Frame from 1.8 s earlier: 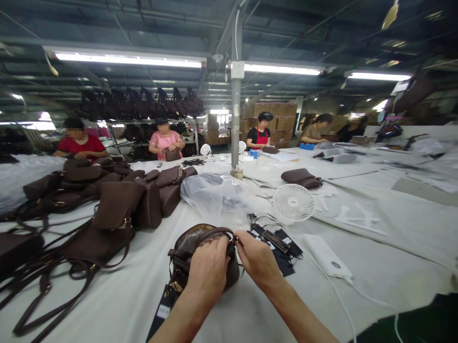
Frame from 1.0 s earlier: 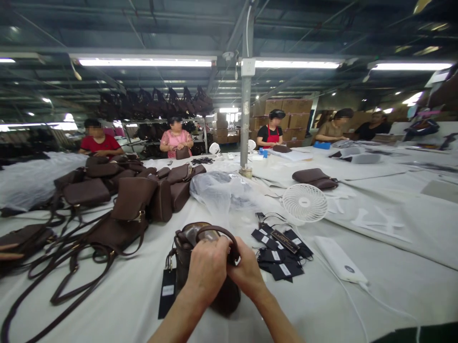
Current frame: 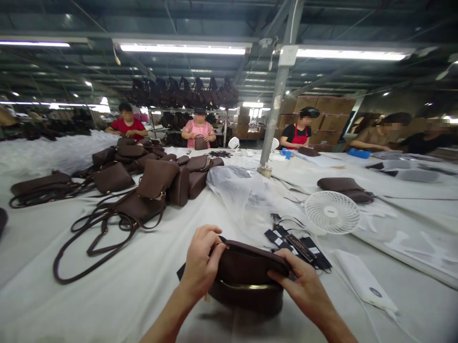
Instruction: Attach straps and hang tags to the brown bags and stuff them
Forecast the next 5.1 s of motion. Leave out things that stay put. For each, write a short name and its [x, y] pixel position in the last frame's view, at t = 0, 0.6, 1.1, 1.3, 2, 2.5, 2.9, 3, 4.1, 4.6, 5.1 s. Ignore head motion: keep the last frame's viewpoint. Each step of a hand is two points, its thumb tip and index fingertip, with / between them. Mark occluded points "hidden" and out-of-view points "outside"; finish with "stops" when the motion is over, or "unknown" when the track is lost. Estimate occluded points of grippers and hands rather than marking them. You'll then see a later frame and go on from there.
brown leather bag with hang tag: [245, 278] [231, 278] [232, 291] [229, 289] [247, 286] [263, 281] [258, 279] [259, 278] [268, 276] [260, 278] [264, 281]
left hand: [219, 242]/[222, 251] [218, 280]/[225, 245] [213, 297]/[229, 258] [212, 285]/[225, 263] [242, 317]/[255, 300] [252, 316]/[267, 300] [249, 307]/[259, 290] [251, 304]/[260, 288] [252, 292]/[258, 292] [251, 291]/[257, 285] [253, 305]/[264, 296]
right hand: [270, 271]/[273, 271] [247, 259]/[242, 254] [249, 279]/[249, 286] [248, 277]/[247, 283] [271, 290]/[268, 302] [287, 295]/[277, 296] [259, 288]/[269, 287] [259, 295]/[263, 290] [290, 294]/[286, 286] [267, 269]/[267, 269] [266, 276]/[276, 298]

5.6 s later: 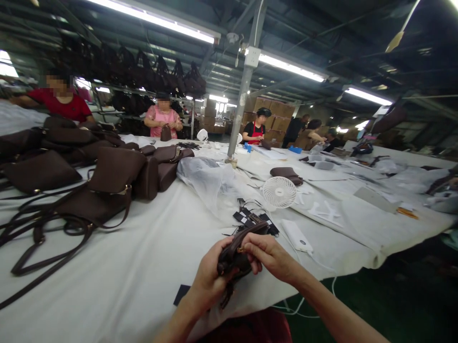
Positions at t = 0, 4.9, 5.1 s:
right hand: [241, 245]/[247, 260] [260, 277]/[252, 262] [259, 276]/[251, 262]

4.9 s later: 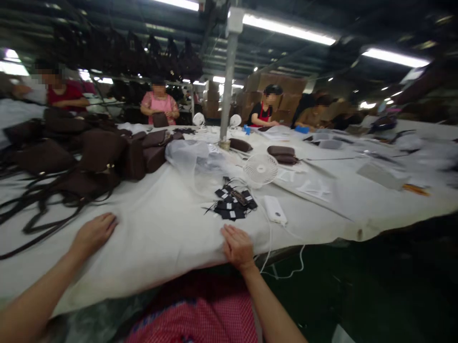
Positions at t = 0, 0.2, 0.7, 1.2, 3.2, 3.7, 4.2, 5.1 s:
translucent plastic bag: [200, 165] [200, 165] [200, 165] [200, 165] [200, 165] [200, 165] [196, 153] [191, 146]
right hand: [224, 243]/[219, 231] [224, 242]/[220, 231] [224, 242]/[221, 231] [225, 243]/[222, 231] [226, 233]/[221, 231] [184, 214]/[181, 206] unknown

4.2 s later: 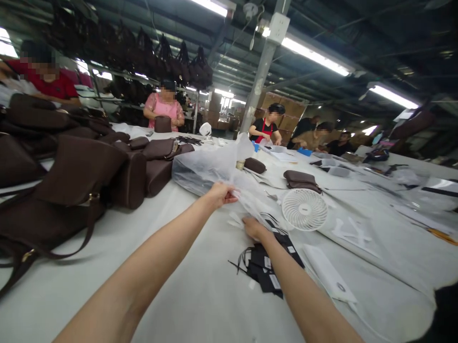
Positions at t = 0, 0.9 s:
translucent plastic bag: [217, 174] [215, 165]
left hand: [236, 189]/[235, 188] [234, 181]/[233, 177]

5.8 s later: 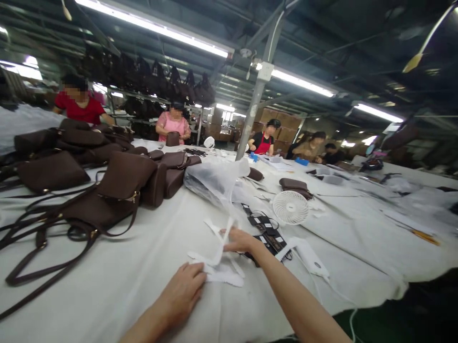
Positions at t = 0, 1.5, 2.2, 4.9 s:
brown leather bag with gold zipper: [127, 176] [127, 176] [127, 176] [92, 231]
bunch of white paper strips: [218, 259] [218, 250] [215, 254] [226, 252]
right hand: [227, 250]/[222, 237] [238, 261]/[226, 256] [240, 256]/[232, 252] [213, 289]/[224, 247]

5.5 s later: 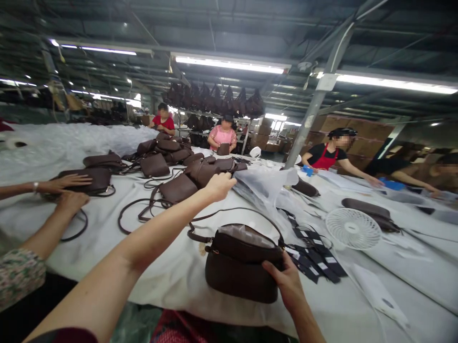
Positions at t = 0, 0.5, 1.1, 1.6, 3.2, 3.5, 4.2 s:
brown leather bag with gold zipper: [243, 265] [234, 264] [230, 256] [231, 255] [228, 257] stops
left hand: [230, 197]/[238, 196] [192, 239]/[195, 246] [203, 227]/[199, 222] [203, 227]/[199, 221] [202, 228]/[199, 225] [198, 230]/[196, 226] [195, 256]/[194, 244]
right hand: [263, 260]/[267, 250] [251, 269]/[258, 258] [297, 270]/[290, 268] [296, 261]/[293, 263] [314, 248]/[311, 257] [301, 265]/[297, 262] [300, 246]/[294, 245]

